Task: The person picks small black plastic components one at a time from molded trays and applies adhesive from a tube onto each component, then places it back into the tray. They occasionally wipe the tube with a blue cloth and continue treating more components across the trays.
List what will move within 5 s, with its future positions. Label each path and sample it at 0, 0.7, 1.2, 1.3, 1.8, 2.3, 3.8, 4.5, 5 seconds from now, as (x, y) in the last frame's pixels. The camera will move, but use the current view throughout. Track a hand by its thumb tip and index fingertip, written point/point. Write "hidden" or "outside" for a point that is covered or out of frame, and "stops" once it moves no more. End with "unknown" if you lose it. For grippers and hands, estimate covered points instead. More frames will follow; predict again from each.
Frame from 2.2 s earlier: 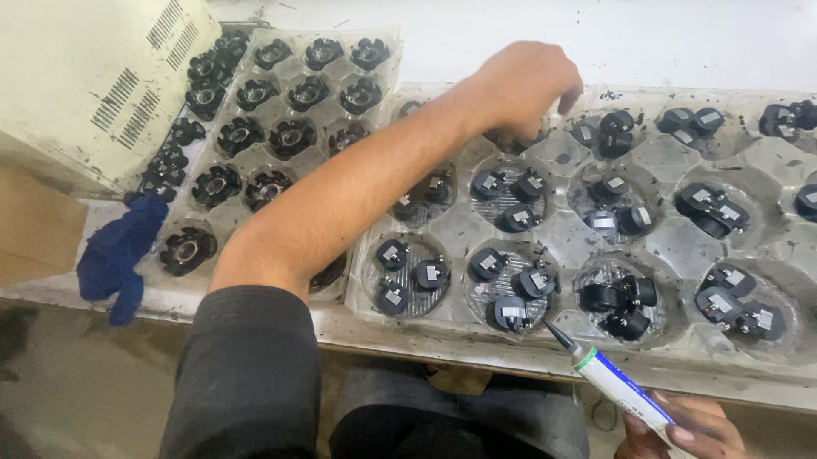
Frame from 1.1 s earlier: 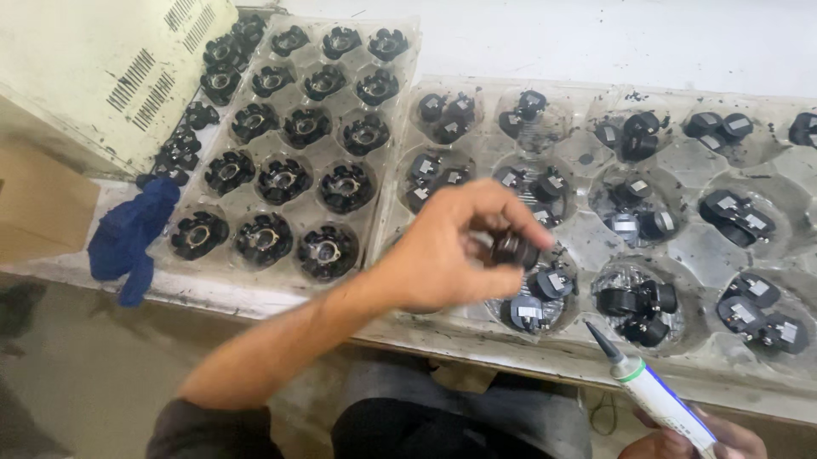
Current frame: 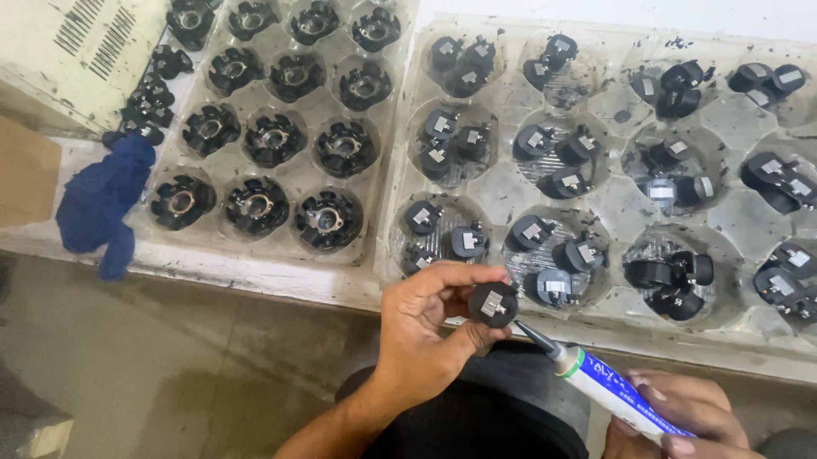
blue and white adhesive tube: (610, 388) (596, 384) (595, 386) (596, 387) (596, 394) (614, 398) (695, 401) (697, 400) (686, 385)
small round black component: (493, 305) (494, 301) (492, 301) (492, 301) (495, 305) (518, 335) (567, 116) (591, 87) (569, 86)
left hand: (506, 326)/(497, 273) (499, 327)/(494, 272) (499, 326)/(493, 271) (498, 326)/(494, 270) (509, 333)/(501, 274) (510, 358)/(522, 305) (566, 149)/(573, 94) (577, 92)/(595, 63) (652, 55)/(672, 14)
right hand: (647, 433)/(671, 425) (633, 437)/(638, 424) (638, 439)/(643, 426) (637, 440)/(641, 429) (652, 449)/(650, 406) (668, 453)/(670, 422) (776, 433)/(741, 406) (715, 435)/(783, 443) (700, 409)/(768, 430)

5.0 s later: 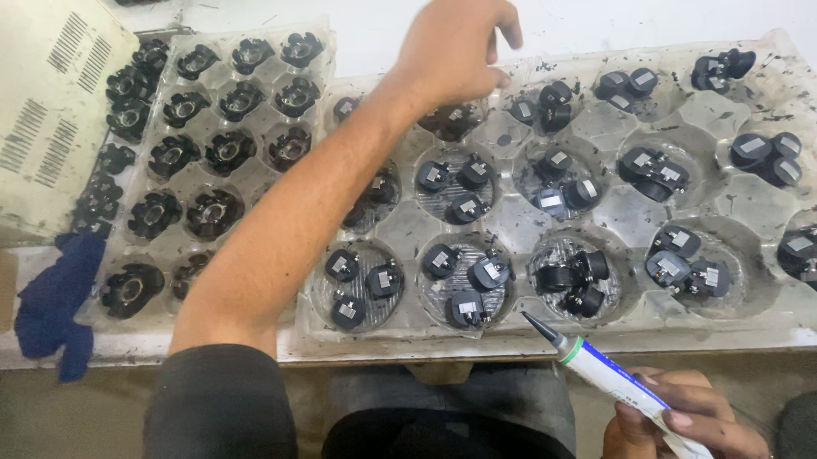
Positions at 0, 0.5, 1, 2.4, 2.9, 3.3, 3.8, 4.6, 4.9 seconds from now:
blue and white adhesive tube: (609, 375) (599, 380) (640, 359) (527, 397) (528, 404) (542, 411) (543, 411) (536, 411) (648, 418)
small round black component: (523, 111) (526, 114) (530, 119) (409, 337) (405, 337) (407, 340) (421, 363) (406, 364) (448, 225)
left hand: (502, 83)/(506, 48) (529, 122)/(511, 97) (525, 152)/(517, 120) (409, 358)/(399, 305) (408, 360)/(398, 304) (411, 365)/(401, 308) (407, 386)/(421, 333) (386, 386)/(421, 338) (449, 257)/(446, 211)
right hand: (626, 397)/(681, 406) (620, 396)/(670, 415) (683, 381)/(679, 352) (547, 429)/(578, 423) (553, 450)/(563, 435) (586, 456)/(585, 434) (573, 457)/(588, 445) (568, 426)/(595, 440) (674, 412)/(699, 438)

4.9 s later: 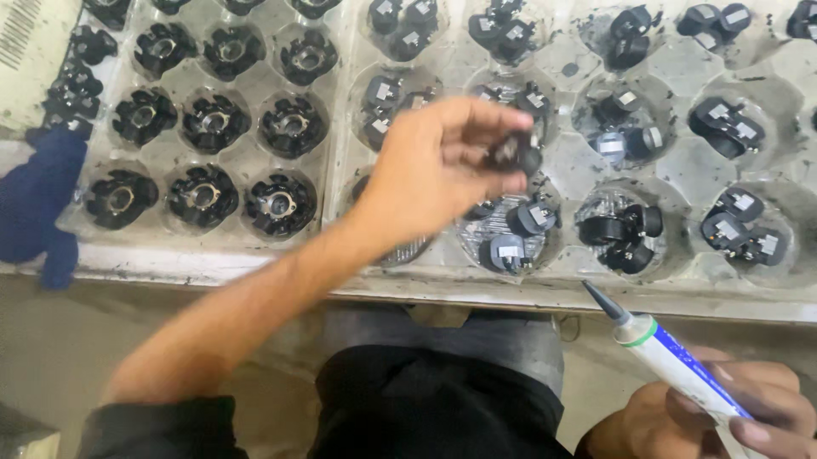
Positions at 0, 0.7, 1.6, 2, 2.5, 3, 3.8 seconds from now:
blue and white adhesive tube: (677, 367) (666, 360) (650, 353) (609, 326) (552, 340) (546, 341) (554, 354)
small round black component: (514, 153) hidden (580, 14) stops
small round black component: (632, 23) (632, 23) (547, 126) (445, 233) (448, 270) (439, 267) (434, 275)
left hand: (511, 189)/(519, 134) (583, 15)/outside (547, 142)/(568, 115) (451, 270)/(460, 202) (455, 287)/(448, 237) (442, 291)/(442, 233) (436, 301)/(433, 240)
right hand: (707, 364)/(725, 389) (661, 379)/(728, 395) (663, 363)/(712, 390) (615, 346)/(657, 355) (585, 390)/(615, 374) (582, 390)/(590, 374) (595, 400)/(599, 381)

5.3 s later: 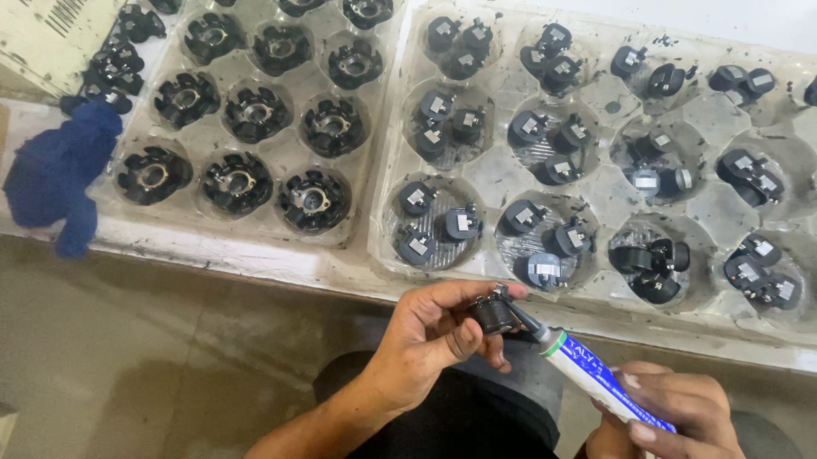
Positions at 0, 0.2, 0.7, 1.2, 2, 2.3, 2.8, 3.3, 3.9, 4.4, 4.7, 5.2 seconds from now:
blue and white adhesive tube: (592, 374) (636, 383) (690, 428) (689, 409) (685, 390) (683, 400) (680, 398) (623, 376) (605, 381) (606, 383) (602, 386) (637, 395)
small round black component: (493, 311) (493, 308) (638, 98) (652, 103) stops
small round black component: (665, 80) (665, 80) (665, 80) hidden hidden hidden (637, 241) (537, 290) (529, 288) (526, 287) (523, 286) (541, 311)
left hand: (480, 327)/(509, 289) (494, 325)/(515, 278) (614, 114)/(666, 79) (632, 93)/(683, 94) (691, 74)/(702, 57) (751, 59)/(743, 46) (658, 283)/(653, 208) (548, 305)/(546, 258) (540, 309)/(548, 254) (535, 314)/(544, 255) (533, 312)/(540, 255) (545, 336)/(550, 277)
right hand: (615, 420)/(638, 410) (654, 406)/(692, 406) (692, 446)/outside (690, 422)/(752, 457) (680, 402)/(740, 430) (687, 411)/(739, 442) (678, 406)/(718, 434) (644, 435)/(678, 420) (645, 429)/(647, 385) (640, 437)/(645, 394) (635, 445)/(632, 394) (664, 392)/(702, 395)

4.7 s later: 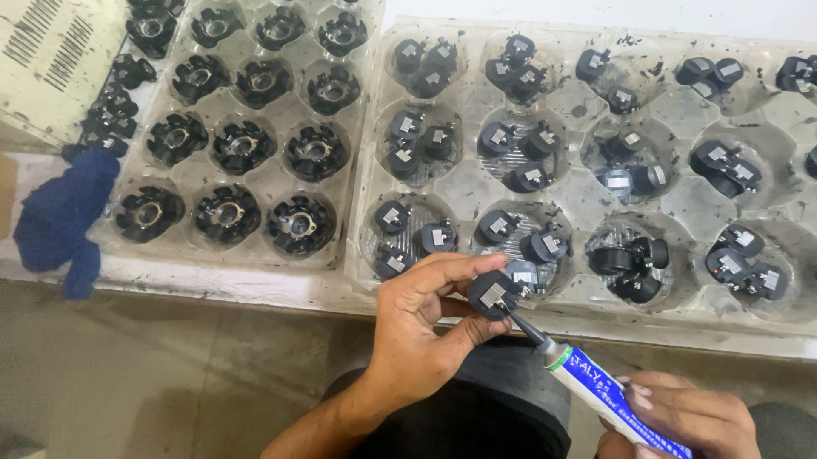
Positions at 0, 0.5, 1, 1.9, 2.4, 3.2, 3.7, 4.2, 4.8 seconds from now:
blue and white adhesive tube: (597, 389) (627, 397) (614, 383) (686, 409) (686, 410) (622, 401) (429, 379) (382, 371) (312, 373)
blue cloth: (61, 219) (61, 219) (61, 219) (61, 219) (61, 219) (61, 219) (61, 219) (70, 206) (81, 229)
small round black component: (492, 295) (512, 318) (511, 316) (551, 190) (647, 48) (620, 77) stops
left hand: (502, 320)/(500, 263) (513, 344)/(516, 283) (504, 340)/(518, 290) (546, 223)/(559, 170) (655, 71)/(630, 48) (514, 88)/(507, 64) (40, 165)/(16, 155) (63, 246)/(31, 213) (124, 278)/(100, 262)
right hand: (635, 449)/(628, 395) (653, 392)/(694, 392) (657, 432)/(659, 415) (706, 423)/(735, 434) (687, 426)/(750, 455) (627, 425)/(682, 440) (457, 391)/(462, 369) (411, 383)/(409, 364) (354, 385)/(354, 377)

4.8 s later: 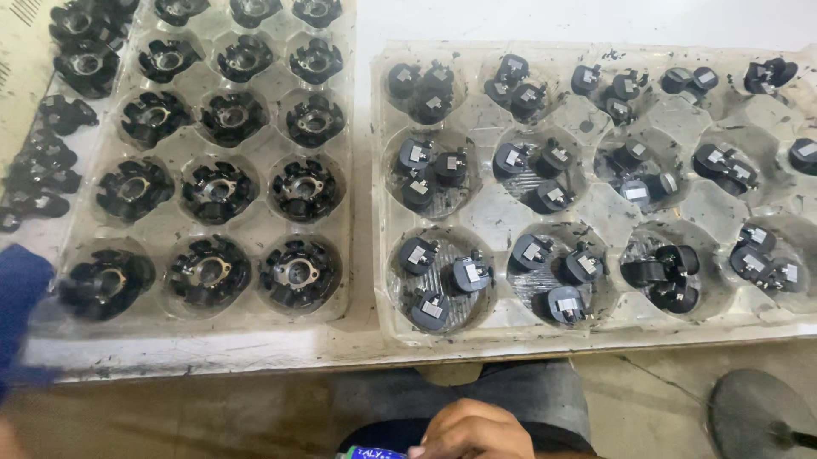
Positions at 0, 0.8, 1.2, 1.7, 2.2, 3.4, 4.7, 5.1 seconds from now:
blue and white adhesive tube: (379, 453) (303, 415) (311, 408) (317, 401) (322, 406) (321, 426) (351, 432) outside
blue cloth: (18, 306) (257, 377) (266, 371) (272, 381) (268, 385) (283, 381) (293, 437) (305, 449)
left hand: (85, 359)/(50, 345) (210, 395)/(197, 367) (235, 399)/(221, 366) (247, 423)/(216, 381) (267, 426)/(246, 409) (230, 403)/(218, 384) outside outside
right hand: outside/(430, 447) (325, 411)/(340, 390) (333, 404)/(346, 382) (341, 400)/(354, 377) (342, 404)/(355, 382) (326, 433)/(342, 414) (403, 401)/(407, 376) outside

